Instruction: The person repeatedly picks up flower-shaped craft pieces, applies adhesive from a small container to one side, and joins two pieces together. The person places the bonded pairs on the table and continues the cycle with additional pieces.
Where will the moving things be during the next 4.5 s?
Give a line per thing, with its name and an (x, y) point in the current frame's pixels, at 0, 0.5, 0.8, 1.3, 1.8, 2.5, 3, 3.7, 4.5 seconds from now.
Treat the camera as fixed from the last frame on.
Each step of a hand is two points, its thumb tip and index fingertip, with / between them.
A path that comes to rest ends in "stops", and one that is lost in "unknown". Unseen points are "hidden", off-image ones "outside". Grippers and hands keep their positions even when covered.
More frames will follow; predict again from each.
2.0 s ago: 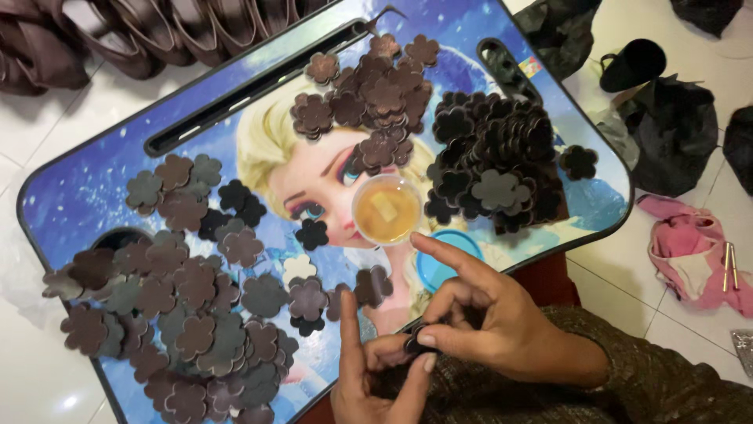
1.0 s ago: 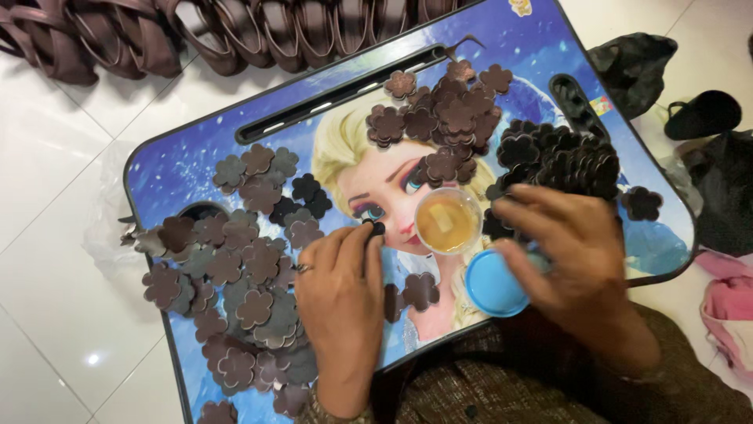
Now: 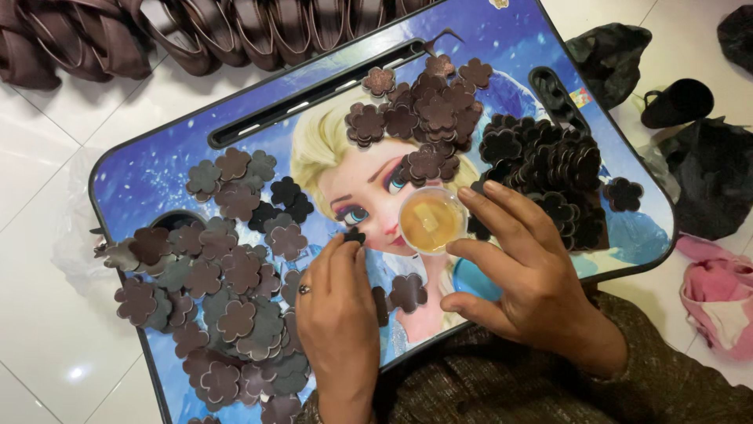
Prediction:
small black flower with white back: (353, 238) (406, 302) (418, 314) (418, 319) (427, 331) (437, 331) (430, 339) (438, 349) (445, 340)
brown flower piece: hidden hidden hidden hidden hidden hidden hidden (350, 349) (400, 339)
left hand: (359, 259)/(349, 245) (382, 311)/(386, 300) (396, 322)/(399, 315) (395, 324)/(402, 321) (399, 326)/(409, 322) (259, 360)/(249, 352) (288, 353)/(272, 340) (319, 359)/(317, 358) (370, 344)/(372, 339)
right hand: (440, 304)/(454, 244) (463, 339)/(445, 305) (460, 332)/(422, 320) (457, 339)/(418, 326) (446, 336)/(453, 308) (456, 343)/(476, 293) (447, 349)/(460, 297) (459, 359)/(465, 273) (472, 342)/(473, 259)

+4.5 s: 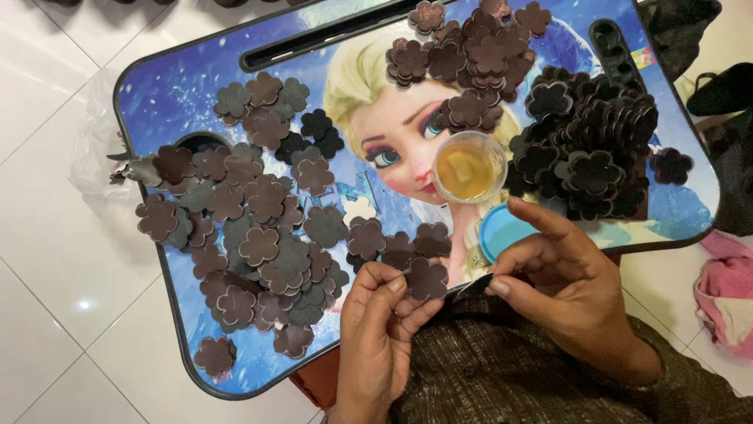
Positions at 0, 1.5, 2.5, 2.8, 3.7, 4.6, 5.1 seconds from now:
brown flower piece: (426, 278) (460, 281) (457, 284) (459, 286) (468, 283) (467, 291) (473, 285)
left hand: (395, 279)/(397, 275) (430, 278)/(432, 242) (454, 290)/(423, 242) (457, 292)/(419, 243) (462, 294)/(405, 238) (459, 288)/(411, 236) (463, 300)/(411, 243)
right hand: (502, 286)/(516, 203) (486, 286)/(486, 194) (490, 281)/(506, 185) (484, 296)/(490, 202) (486, 285)/(489, 199) (479, 308)/(483, 210) (490, 303)/(493, 204)

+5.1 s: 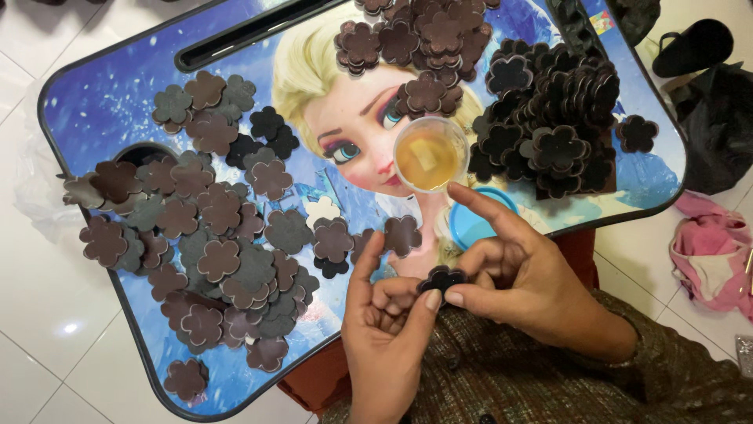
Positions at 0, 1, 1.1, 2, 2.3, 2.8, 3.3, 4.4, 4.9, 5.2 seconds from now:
small black flower with white back: (442, 281) (459, 277) (460, 276) (471, 274) (472, 281) (489, 281) (594, 135) (572, 116) stops
brown flower piece: (441, 281) (452, 278) (453, 277) (463, 275) (465, 282) (479, 284) (583, 141) hidden hidden hidden
left hand: (433, 298)/(376, 242) (455, 293)/(404, 235) (455, 294)/(409, 239) (462, 293)/(415, 236) (455, 292)/(406, 237) (465, 301)/(427, 245) (333, 281)/(302, 252) (272, 177)/(260, 165) (272, 256)/(256, 247) (228, 175)/(214, 150)
right hand: (459, 299)/(456, 193) (492, 270)/(491, 175) (494, 277)/(494, 179) (490, 285)/(491, 181) (487, 288)/(487, 184) (515, 292)/(500, 189) (601, 143)/(716, 33) (429, 212)/(431, 139) (446, 226)/(442, 146) (452, 229)/(447, 151)

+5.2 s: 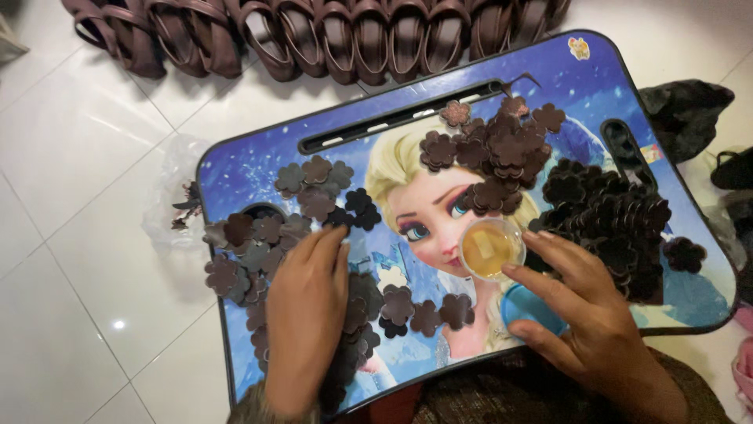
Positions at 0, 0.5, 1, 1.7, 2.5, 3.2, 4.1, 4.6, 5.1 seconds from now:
small black flower with white back: hidden hidden hidden hidden hidden (408, 221) (439, 295) (421, 297) (409, 309)
dark gray flower piece: (339, 174) (354, 182) stops
left hand: (345, 254)/(338, 234) (355, 223)/(347, 195) (334, 217)/(315, 189) (363, 230)/(341, 201) (366, 207)/(362, 184) (408, 226)/(402, 213) (441, 303)/(435, 288) (421, 297)/(412, 281) (404, 313)/(394, 298)
right hand: (511, 325)/(513, 266) (515, 304)/(511, 247) (516, 297)/(513, 247) (551, 297)/(557, 252) (567, 291)/(571, 242) (592, 305)/(578, 260) (470, 290)/(489, 225) (487, 264)/(500, 210) (473, 277)/(500, 220)

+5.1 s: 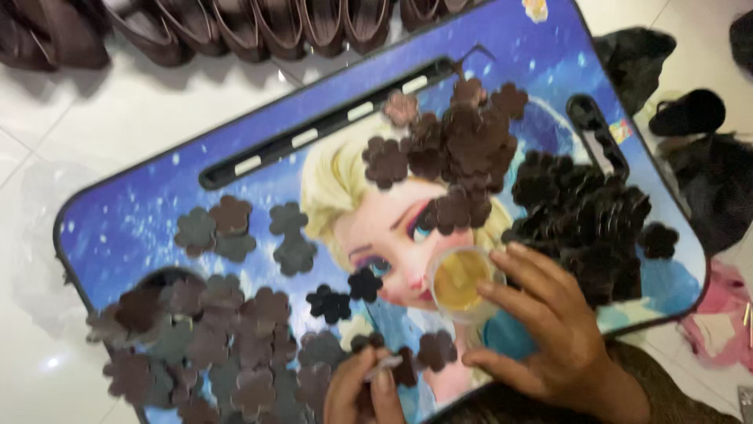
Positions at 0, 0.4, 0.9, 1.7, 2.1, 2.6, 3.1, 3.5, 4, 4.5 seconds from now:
small black flower with white back: (384, 366) (393, 363) (398, 350) (392, 354) (405, 352) (397, 346) (398, 342) (397, 349) (440, 385) (478, 412)
left hand: (379, 373)/(364, 357) (392, 365)/(372, 344) (391, 354)/(378, 333) (387, 365)/(371, 339) (399, 359)/(386, 340) (388, 357)/(375, 334) (390, 354)/(379, 329) (394, 365)/(376, 337) (428, 414)/(396, 355) outside/(422, 368)
right hand: (463, 358)/(487, 280) (456, 357)/(464, 268) (474, 369)/(477, 273) (474, 382)/(486, 288) (473, 374)/(480, 274) (457, 361)/(464, 266) (455, 367)/(465, 275) outside/(519, 332) outside outside

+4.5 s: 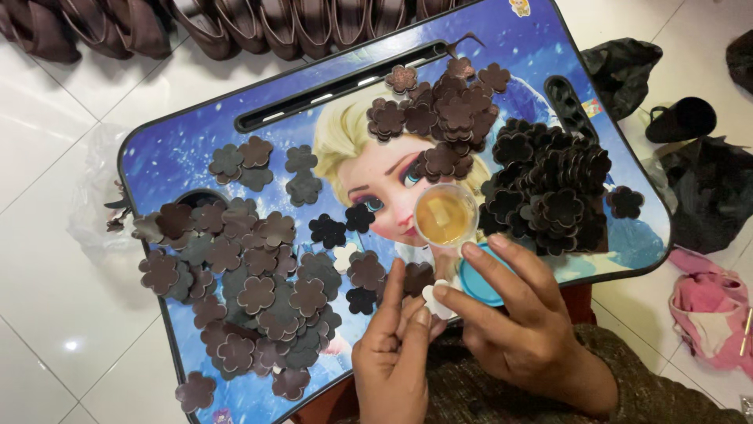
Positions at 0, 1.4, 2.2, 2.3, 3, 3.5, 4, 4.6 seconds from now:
small black flower with white back: (439, 299) (419, 289) (416, 291) (411, 292) (418, 304) (416, 303) (415, 305) (422, 304)
brown flower piece: hidden (287, 292) (372, 287) (389, 288) (415, 305) (413, 301) (412, 303) (420, 303)
left hand: (419, 314)/(396, 266) (299, 300)/(268, 285) (362, 292)/(364, 267) (372, 293)/(384, 268) (379, 291)/(416, 278) (381, 292)/(407, 272) (398, 302)/(401, 269) (422, 312)/(394, 264)
right hand: (473, 307)/(445, 288) (437, 287)/(445, 246) (446, 293)/(443, 227) (440, 294)/(442, 220) (436, 302)/(435, 215) (434, 303)/(432, 221) (431, 305)/(430, 226) (439, 309)/(448, 220)

